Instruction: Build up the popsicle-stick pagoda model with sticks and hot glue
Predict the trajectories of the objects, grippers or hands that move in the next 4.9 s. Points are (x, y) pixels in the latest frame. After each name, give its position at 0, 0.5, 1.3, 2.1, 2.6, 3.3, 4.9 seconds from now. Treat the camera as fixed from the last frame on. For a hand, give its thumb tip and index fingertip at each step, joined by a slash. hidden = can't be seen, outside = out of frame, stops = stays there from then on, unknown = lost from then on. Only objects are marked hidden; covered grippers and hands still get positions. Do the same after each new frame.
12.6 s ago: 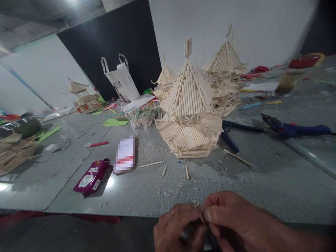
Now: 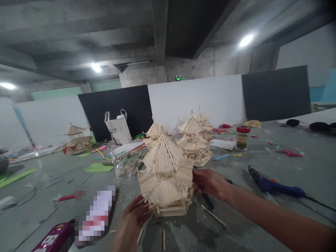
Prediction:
wooden stick pagoda model: (165, 175) (165, 176) (166, 163) (172, 166) stops
blue hot glue gun: (272, 186) (272, 186) (272, 186) (272, 183) (272, 182) (272, 201) (210, 214)
left hand: (148, 205)/(142, 199) (147, 204)/(141, 196) (142, 184)/(143, 184) (196, 199)/(199, 200) (190, 183)/(194, 183) (193, 197)/(193, 189) (176, 238)/(177, 228)
right hand: (192, 172)/(191, 177) (192, 176)/(191, 176) (184, 187)/(183, 192) (255, 183)/(249, 178) (284, 187)/(274, 181) (259, 222)/(248, 204) (204, 231)/(202, 225)

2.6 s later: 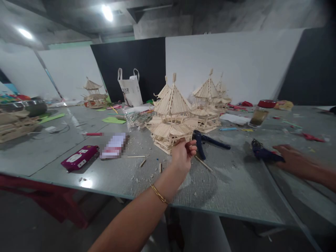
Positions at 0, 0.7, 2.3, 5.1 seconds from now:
blue hot glue gun: (265, 153) (256, 152) (196, 156) (192, 150)
left hand: (185, 136)/(189, 137) (185, 145)/(187, 141) (165, 164)/(167, 160) unknown
right hand: (275, 158)/(268, 153) (235, 162)/(232, 153) (187, 162)/(187, 161) (182, 157)/(183, 154)

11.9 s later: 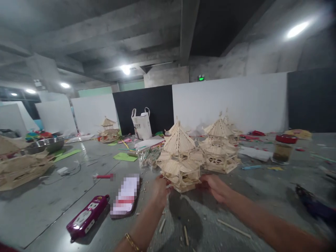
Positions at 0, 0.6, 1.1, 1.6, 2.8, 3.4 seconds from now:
wooden stick pagoda model: (180, 157) (179, 149) stops
wooden stick pagoda model: (219, 146) (219, 146) (225, 151) (231, 158) (221, 180) (222, 181)
right hand: (196, 175)/(195, 177) (224, 161)/(223, 160) unknown

